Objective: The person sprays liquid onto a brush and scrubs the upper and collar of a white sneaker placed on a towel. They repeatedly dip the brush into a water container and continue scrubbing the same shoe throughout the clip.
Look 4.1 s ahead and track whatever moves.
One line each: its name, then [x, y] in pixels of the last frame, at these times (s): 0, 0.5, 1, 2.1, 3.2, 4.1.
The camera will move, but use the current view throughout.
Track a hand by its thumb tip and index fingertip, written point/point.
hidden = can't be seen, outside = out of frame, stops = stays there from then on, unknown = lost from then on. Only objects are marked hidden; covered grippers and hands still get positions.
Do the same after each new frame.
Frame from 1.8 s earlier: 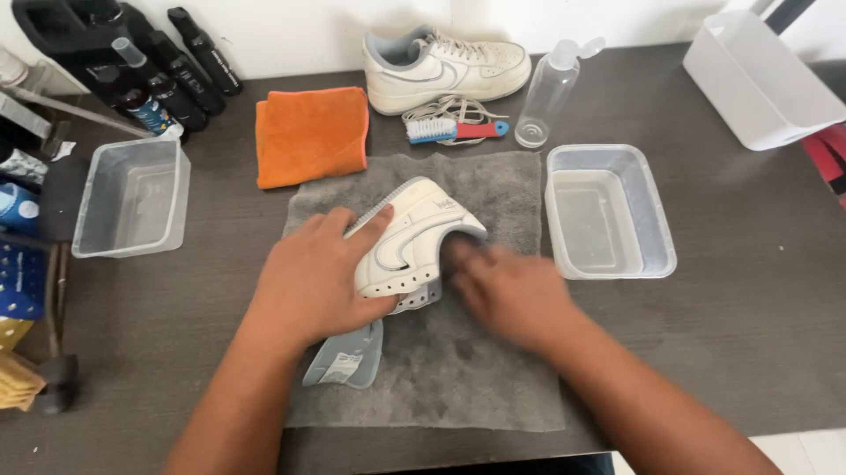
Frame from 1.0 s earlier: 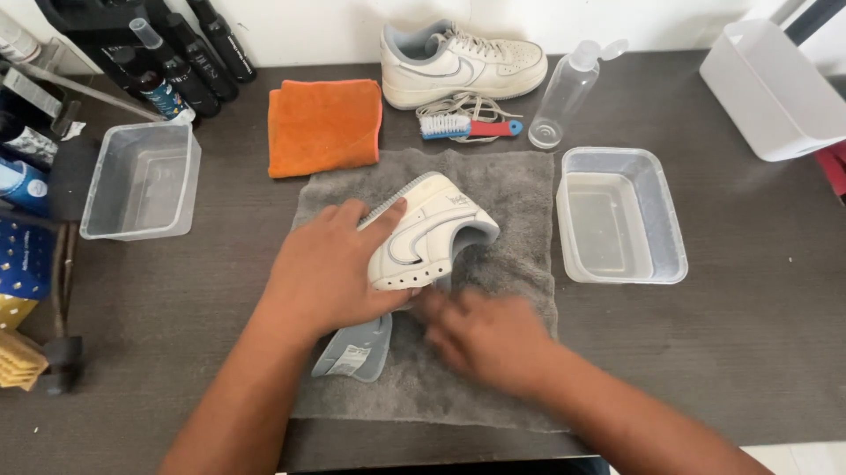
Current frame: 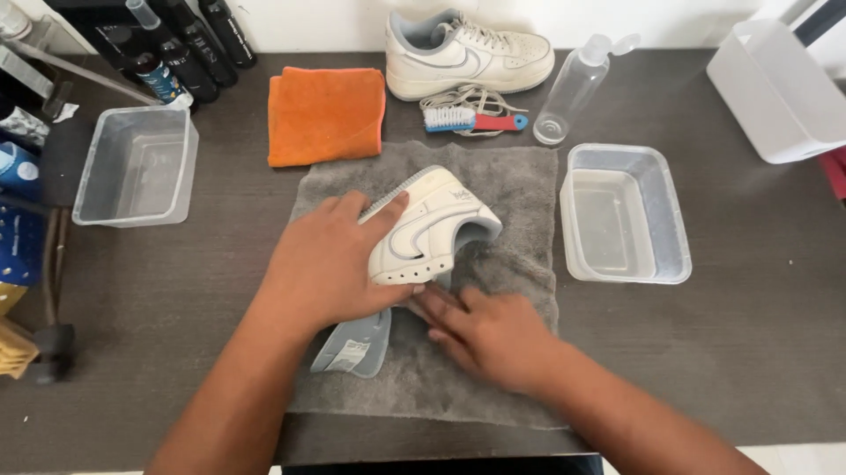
wooden brush with dark bristles: [426, 310] [473, 251] [423, 311] [468, 263] [516, 334] [520, 287]
right hand: [435, 336]/[422, 291] [472, 276]/[471, 231] [433, 339]/[415, 291] [468, 288]/[467, 238] [487, 333]/[504, 315] [563, 276]/[524, 299]

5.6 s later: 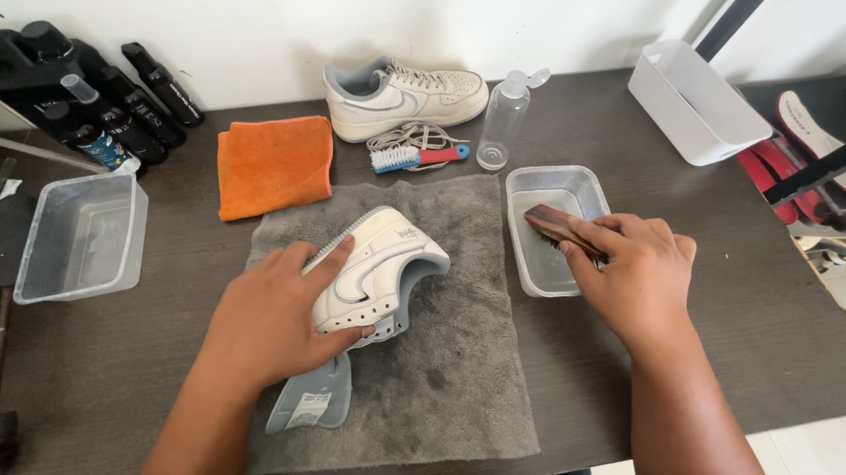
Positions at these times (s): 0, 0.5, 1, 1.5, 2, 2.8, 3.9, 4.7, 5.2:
wooden brush with dark bristles: [566, 232] [586, 211] [584, 216] [580, 214] [578, 214] stops
right hand: [573, 245]/[574, 227] [598, 223]/[603, 204] [600, 225]/[606, 209] [597, 226]/[602, 206] [597, 227]/[600, 207] [597, 228]/[596, 209] stops

